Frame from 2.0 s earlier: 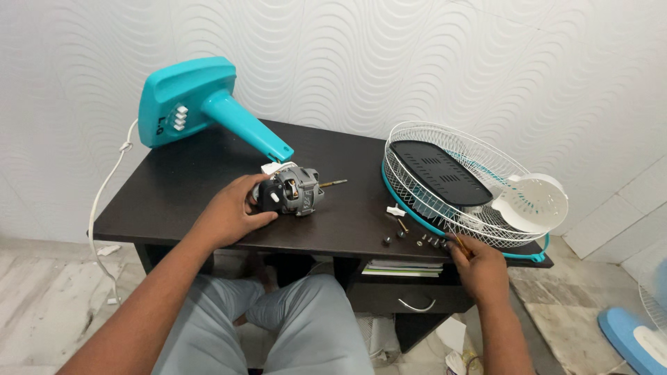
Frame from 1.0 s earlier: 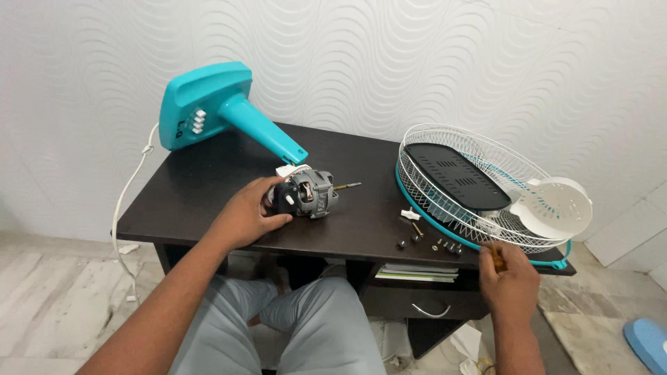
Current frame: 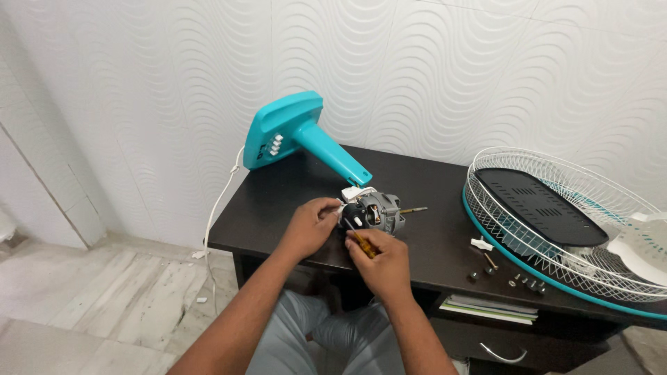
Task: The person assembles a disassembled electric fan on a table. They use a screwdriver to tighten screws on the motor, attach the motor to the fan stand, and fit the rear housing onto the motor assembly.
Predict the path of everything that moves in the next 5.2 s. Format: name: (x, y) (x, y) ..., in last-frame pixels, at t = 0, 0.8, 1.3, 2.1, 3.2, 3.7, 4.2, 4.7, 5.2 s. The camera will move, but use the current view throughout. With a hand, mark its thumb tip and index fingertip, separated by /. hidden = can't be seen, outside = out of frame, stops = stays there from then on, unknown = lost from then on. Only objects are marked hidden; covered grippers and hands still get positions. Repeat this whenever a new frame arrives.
left hand: (336, 214)/(338, 204) (336, 221)/(343, 216) (335, 223)/(344, 220) (337, 226)/(346, 224) stops

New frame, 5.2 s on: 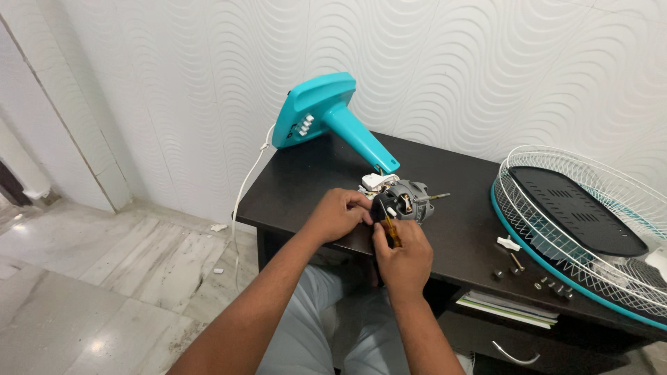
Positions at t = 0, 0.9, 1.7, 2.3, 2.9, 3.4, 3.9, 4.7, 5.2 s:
yellow-handled screwdriver: (392, 229) (392, 229) (391, 229) (393, 230) (393, 229) (392, 228) (393, 228) (404, 252) (407, 251)
left hand: (360, 213)/(372, 211) (361, 214)/(372, 212) (361, 214)/(372, 212) (361, 214)/(372, 212) (361, 213)/(370, 211) (362, 212)/(371, 209) (368, 214)/(371, 211) (367, 210)/(371, 208) (373, 211)/(371, 211)
right hand: (378, 225)/(387, 223) (378, 226)/(389, 223) (378, 226)/(390, 222) (379, 227)/(388, 224) (378, 225)/(389, 223) (376, 226)/(389, 225) (377, 223)/(390, 226) (401, 254)/(406, 245) (402, 251)/(406, 240)

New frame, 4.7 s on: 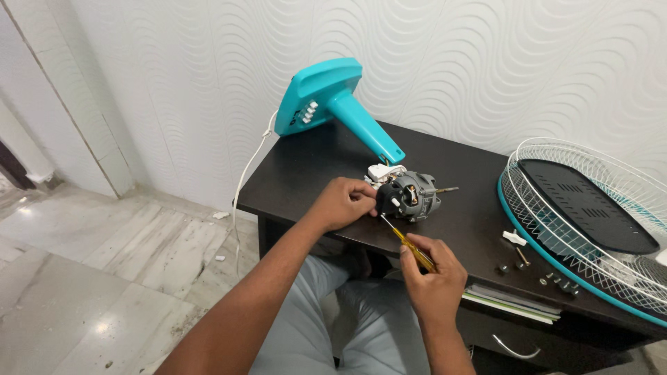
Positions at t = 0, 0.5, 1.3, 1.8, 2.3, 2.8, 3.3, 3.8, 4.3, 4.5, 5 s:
left hand: (373, 202)/(376, 201) (379, 204)/(377, 203) (378, 203)/(376, 204) (378, 203)/(376, 204) (378, 202)/(376, 203) (377, 202)/(374, 203) (377, 203)/(374, 206) (379, 205)/(375, 208) (384, 212)/(371, 208) stops
right hand: (406, 248)/(412, 238) (408, 245)/(413, 234) (409, 243)/(412, 239) (411, 241)/(413, 238) (404, 248)/(413, 242) (406, 245)/(417, 238) (411, 250)/(424, 238) (421, 244)/(429, 234) (416, 241)/(422, 242) (413, 244)/(428, 233) (410, 240)/(421, 242)

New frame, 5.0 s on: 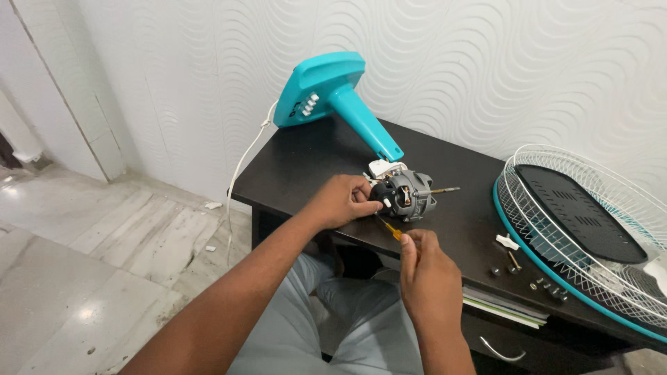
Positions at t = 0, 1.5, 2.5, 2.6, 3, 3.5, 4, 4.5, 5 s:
yellow-handled screwdriver: (398, 235) (409, 240) (412, 238) (412, 238) (410, 240) (406, 236) (402, 243) (397, 237) (399, 238)
left hand: (378, 209)/(367, 204) (380, 208)/(384, 180) (385, 209)/(387, 181) (383, 210)/(385, 182) stops
right hand: (405, 238)/(415, 241) (406, 243)/(415, 236) (415, 238)/(417, 238) (415, 238)/(417, 239) (411, 236)/(416, 238) (404, 243)/(413, 236) (402, 243)/(406, 242) (399, 242)/(401, 243) (401, 242)/(391, 249)

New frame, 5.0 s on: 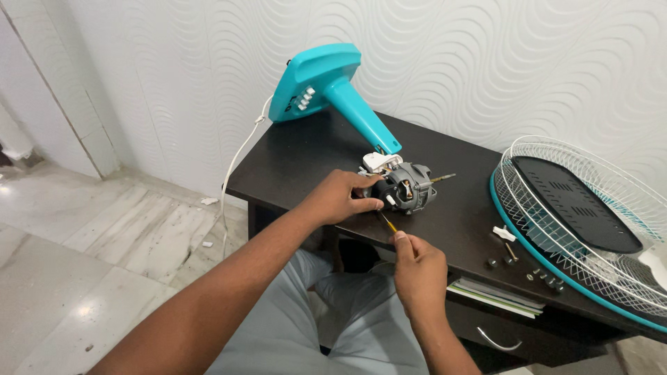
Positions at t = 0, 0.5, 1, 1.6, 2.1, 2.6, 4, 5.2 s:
yellow-handled screwdriver: (396, 231) (394, 232) (438, 238) (446, 194) (443, 193) (453, 198) (457, 212) (446, 203)
left hand: (380, 209)/(381, 179) (379, 208)/(381, 177) (372, 208)/(377, 179) (367, 205)/(376, 177) (370, 202)/(374, 174) (368, 201)/(371, 175) (372, 209)/(373, 187) (361, 200)/(369, 182)
right hand: (399, 234)/(389, 242) (400, 233)/(391, 241) (435, 247)/(439, 234) (431, 204)/(433, 194) (429, 207)/(429, 206) (429, 212)/(434, 198) (432, 221)/(447, 208) (431, 222)/(443, 205)

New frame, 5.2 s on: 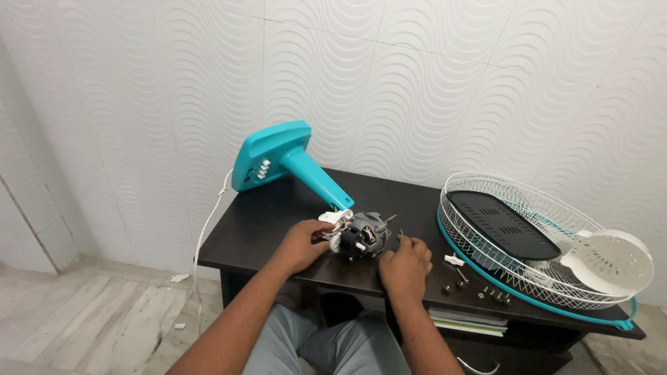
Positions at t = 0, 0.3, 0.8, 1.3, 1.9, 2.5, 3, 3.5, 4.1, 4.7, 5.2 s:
left hand: (329, 245)/(333, 227) (332, 250)/(341, 230) (332, 240)/(331, 233) (331, 238)/(332, 230) (333, 236)/(326, 235) (331, 241)/(328, 236) (331, 235)/(336, 218) (334, 237)/(336, 221) (338, 242)/(342, 236) (344, 244)/(347, 234) (343, 239)/(349, 222)
right hand: (392, 254)/(401, 238) (393, 254)/(402, 238) (389, 234)/(402, 219) (351, 259)/(385, 214) (350, 258)/(384, 214) (348, 261)/(384, 213) (349, 264)/(383, 215) (349, 271)/(378, 216) (349, 271)/(379, 217) (359, 267)/(383, 215) (355, 265)/(381, 213)

